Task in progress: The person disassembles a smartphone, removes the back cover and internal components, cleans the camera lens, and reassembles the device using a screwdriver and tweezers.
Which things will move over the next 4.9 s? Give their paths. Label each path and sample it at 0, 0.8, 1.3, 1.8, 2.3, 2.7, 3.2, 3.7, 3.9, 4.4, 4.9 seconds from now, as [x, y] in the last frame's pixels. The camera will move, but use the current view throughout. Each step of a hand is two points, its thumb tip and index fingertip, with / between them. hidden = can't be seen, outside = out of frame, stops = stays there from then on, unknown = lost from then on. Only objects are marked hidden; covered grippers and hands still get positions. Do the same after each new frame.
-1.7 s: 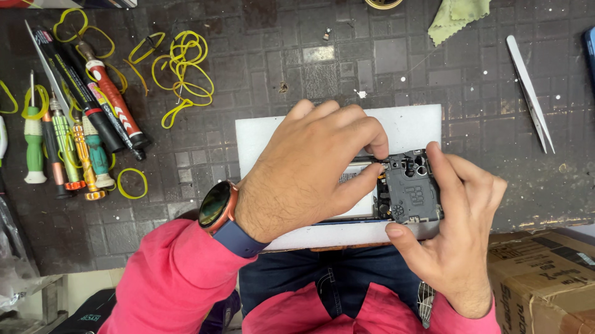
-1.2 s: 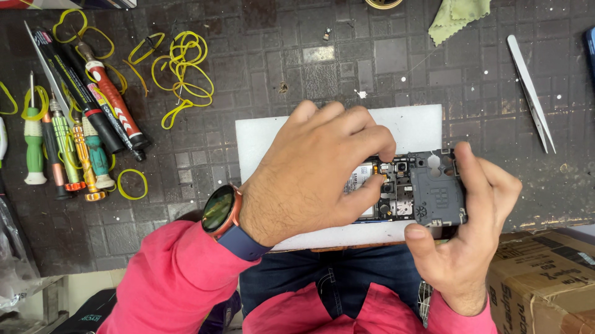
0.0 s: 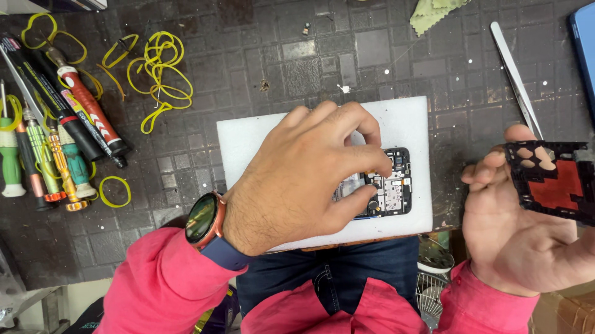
black plastic motherboard cover: [555, 180] [533, 192] stops
left hand: [365, 196]/[378, 181] [359, 207]/[376, 197] [374, 196]/[374, 191] [363, 195]/[377, 196] [389, 196]/[388, 182] [361, 201]/[383, 195] [369, 205]/[378, 195] [386, 195]/[387, 183] [394, 200]/[397, 186] [379, 194]/[393, 178] [363, 203]/[366, 193]
right hand: outside/[518, 170] [586, 248]/[526, 167] [579, 242]/[520, 163] [579, 244]/[515, 155] [585, 240]/[516, 151] [579, 240]/[510, 151] stops

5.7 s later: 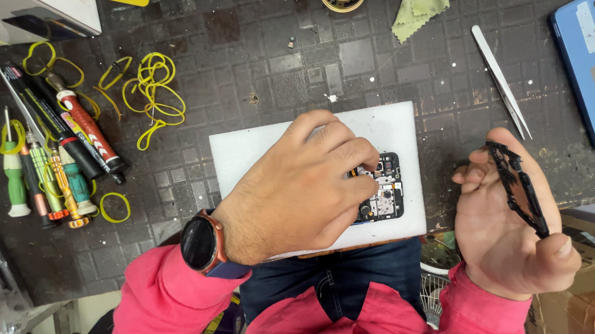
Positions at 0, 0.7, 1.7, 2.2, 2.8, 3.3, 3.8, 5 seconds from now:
black plastic motherboard cover: [517, 188] [516, 189] [434, 201] [388, 191] [381, 192] stops
left hand: [356, 204]/[361, 195] [369, 205]/[357, 196] [350, 184]/[365, 172] [346, 173]/[359, 166] [349, 176]/[361, 164] [351, 177]/[363, 163] [350, 179]/[359, 164] [367, 198]/[352, 173]
right hand: [561, 242]/[501, 156] [560, 243]/[500, 155] [420, 246]/[444, 152] [367, 230]/[414, 158] [357, 237]/[403, 159] [372, 236]/[387, 156] [373, 231]/[388, 154] [375, 226]/[381, 155]

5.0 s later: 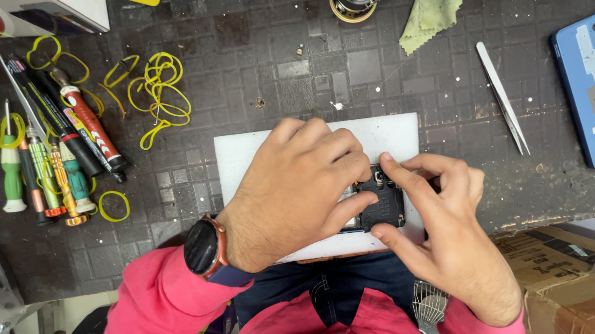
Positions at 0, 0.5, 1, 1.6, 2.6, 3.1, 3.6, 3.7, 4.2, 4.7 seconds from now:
left hand: [370, 204]/[356, 179] [366, 209]/[362, 173] [372, 218]/[364, 173] [371, 220]/[366, 172] [372, 221]/[396, 191] [381, 223]/[396, 186] [385, 228]/[409, 172] [384, 232]/[410, 168] [383, 234]/[414, 166] [382, 228]/[410, 165]
right hand: [375, 233]/[384, 163] [365, 243]/[390, 165] [370, 237]/[389, 162] [373, 221]/[392, 163] [379, 231]/[413, 199] [381, 233]/[395, 225] [395, 242]/[412, 220] [411, 236]/[430, 210] outside outside

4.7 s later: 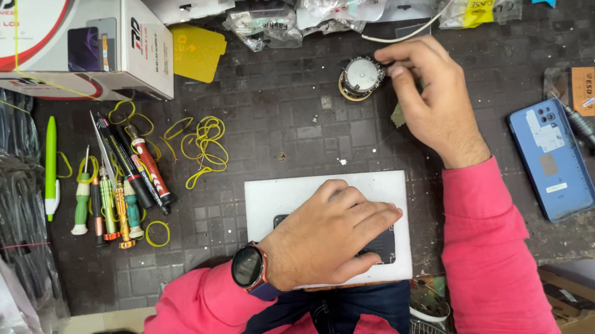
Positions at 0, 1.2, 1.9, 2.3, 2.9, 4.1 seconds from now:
left hand: [372, 266]/[393, 215] [371, 264]/[392, 213] [370, 264]/[392, 212] [370, 263]/[392, 211] [369, 262]/[389, 210] [352, 240]/[390, 202]
right hand: [398, 68]/[381, 57] [367, 82]/[373, 79] [393, 95]/[398, 95] [391, 144]/[395, 142] [391, 144]/[384, 143] [372, 98]/[373, 89]

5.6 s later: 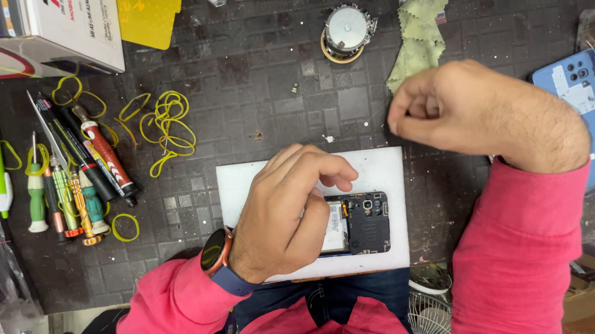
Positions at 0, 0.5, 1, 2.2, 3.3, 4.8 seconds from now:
round speaker magnet holding screws: [346, 32] [346, 32] [349, 48] [306, 131] [298, 122] [292, 116]
left hand: [310, 195]/[343, 173] [316, 191]/[344, 169] [315, 188]/[343, 167] [302, 139]/[290, 92] [307, 140]/[276, 87] [295, 127]/[272, 85]
right hand: [399, 129]/[400, 124] [384, 61]/[409, 19] [343, 68]/[353, 35] [302, 152]/[304, 106] [317, 119]/[328, 95] [420, 133]/[423, 126]

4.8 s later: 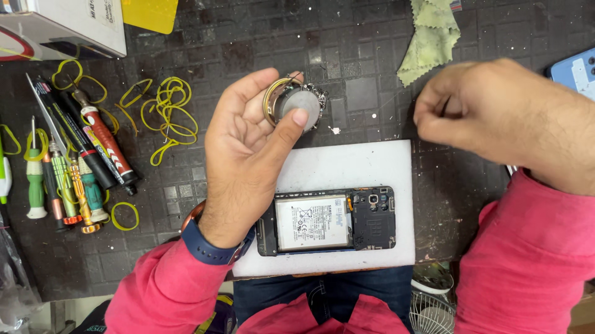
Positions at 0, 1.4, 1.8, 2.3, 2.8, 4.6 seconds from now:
left hand: [297, 116]/[275, 72] [294, 107]/[267, 75] [299, 104]/[272, 82] [302, 106]/[269, 84] [300, 104]/[265, 89] [307, 110]/[275, 93]
right hand: [429, 127]/[432, 119] [437, 97]/[448, 113] [428, 102]/[468, 128] [433, 83]/[464, 109] [479, 37]/[493, 57] unknown

